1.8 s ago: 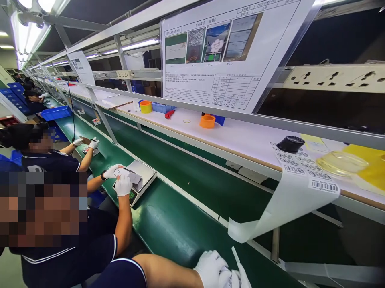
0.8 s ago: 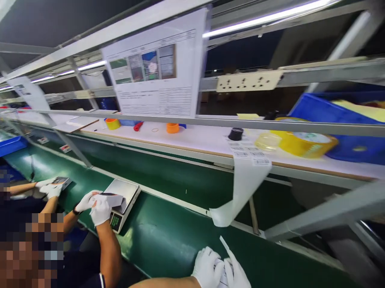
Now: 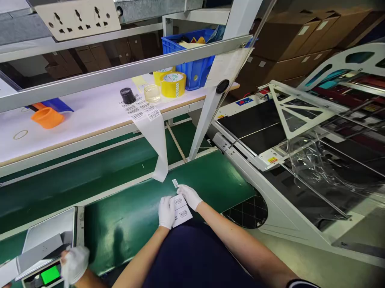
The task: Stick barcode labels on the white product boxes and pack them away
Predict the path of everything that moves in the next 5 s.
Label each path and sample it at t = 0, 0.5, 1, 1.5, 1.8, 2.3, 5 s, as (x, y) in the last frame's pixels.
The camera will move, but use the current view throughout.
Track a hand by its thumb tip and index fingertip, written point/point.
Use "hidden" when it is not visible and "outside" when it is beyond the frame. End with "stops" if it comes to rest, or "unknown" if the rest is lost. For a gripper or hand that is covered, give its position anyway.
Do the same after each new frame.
white product box: (33, 258) (33, 258) (124, 211) (171, 194) (171, 193) (170, 193) (163, 203)
barcode label: (175, 183) (182, 183) (183, 185) (180, 189) (174, 190) (172, 191) hidden
left hand: (171, 200)/(172, 198) (148, 212)/(146, 198) (118, 219)/(111, 208) (172, 199)/(172, 186) (168, 201)/(166, 188) (168, 201)/(166, 189) (169, 208)/(168, 196)
right hand: (179, 187)/(179, 187) (188, 185)/(186, 186) (190, 188)/(188, 188) (185, 189)/(186, 190) (179, 188)/(180, 191) (176, 189)/(176, 191) (162, 192)/(167, 191)

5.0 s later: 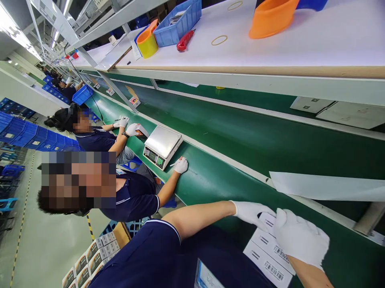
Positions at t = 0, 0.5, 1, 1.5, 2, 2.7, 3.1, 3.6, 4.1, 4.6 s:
white product box: (268, 265) (268, 265) (268, 265) (268, 265) (268, 265) (268, 265) (268, 265) (268, 265) (260, 256) (255, 253)
white product box: (272, 247) (272, 247) (272, 247) (272, 247) (272, 247) (272, 247) (272, 247) (272, 247) (269, 241) (263, 238)
white product box: (270, 223) (270, 224) (277, 224) (287, 226) (304, 236) (304, 236) (304, 236) (304, 236) (282, 228) (271, 223)
strip of barcode labels: (337, 187) (337, 187) (337, 187) (337, 187) (337, 187) outside outside outside stops
barcode label: hidden hidden (285, 229) (295, 232) (310, 241) (310, 241) (310, 241) (310, 241) (288, 233) (280, 228)
barcode label: hidden hidden hidden hidden hidden hidden hidden (363, 242) (326, 235) (314, 243)
left hand: (268, 232)/(280, 223) (271, 233)/(277, 223) (270, 229)/(278, 213) (274, 227)/(282, 213) (293, 224)/(306, 214) unknown
right hand: (278, 211)/(283, 216) (276, 213)/(285, 221) (300, 221)/(291, 220) (290, 241)/(301, 235) (364, 262)/(359, 244) unknown

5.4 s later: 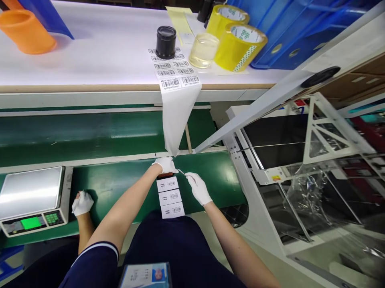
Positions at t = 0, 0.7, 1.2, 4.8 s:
barcode label: (181, 172) (172, 171) (171, 171) hidden
left hand: (175, 170)/(172, 162) (164, 176)/(167, 165) (164, 176)/(168, 165) outside
right hand: (188, 176)/(185, 175) (174, 168)/(174, 170) (175, 168)/(174, 170) outside

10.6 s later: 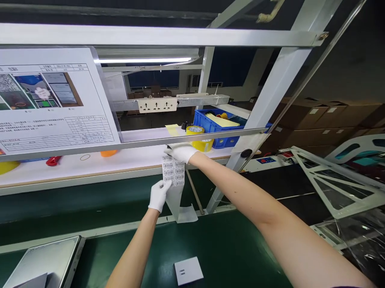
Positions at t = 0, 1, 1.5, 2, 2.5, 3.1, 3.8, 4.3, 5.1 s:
white product box: (31, 282) (31, 282) (31, 282) (31, 282) (31, 282) (31, 282) hidden hidden (176, 233)
strip of barcode labels: (174, 182) (177, 185) (183, 178) (183, 178) (183, 178) (183, 178) (182, 183) (181, 181) (180, 177)
barcode label: hidden hidden (198, 228) (195, 265) (193, 266) stops
barcode label: hidden hidden hidden hidden hidden hidden (194, 181) (195, 190) (202, 246)
left hand: (173, 181)/(173, 182) (178, 186)/(176, 179) (176, 224)/(164, 197) outside/(182, 261) (182, 286)/(181, 261) (182, 286)/(181, 261) (186, 186)/(182, 175) (184, 190)/(177, 174) (175, 246)/(172, 230)

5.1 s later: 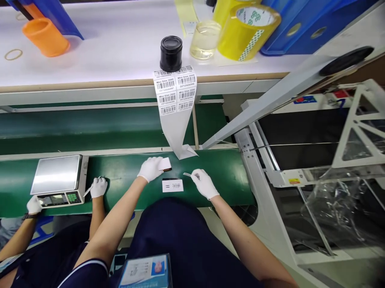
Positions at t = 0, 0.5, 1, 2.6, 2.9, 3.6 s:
white product box: (173, 186) (173, 186) (173, 186) (172, 188) (172, 199) (173, 234)
white product box: (163, 165) (170, 172) (170, 172) (170, 175) (171, 186) (170, 215)
barcode label: (177, 186) (177, 186) (177, 186) (176, 187) (175, 198) (178, 233)
barcode label: (187, 174) (176, 171) (175, 172) (174, 175) (174, 185) (176, 214)
left hand: (162, 171)/(162, 159) (165, 175)/(167, 167) (166, 175)/(168, 169) (169, 174)/(168, 170) (174, 186)/(172, 182) (168, 113)/(166, 97)
right hand: (193, 175)/(192, 178) (181, 169)/(181, 171) (178, 170)/(178, 173) (181, 170)/(176, 167) (179, 181)/(174, 178) (184, 113)/(177, 109)

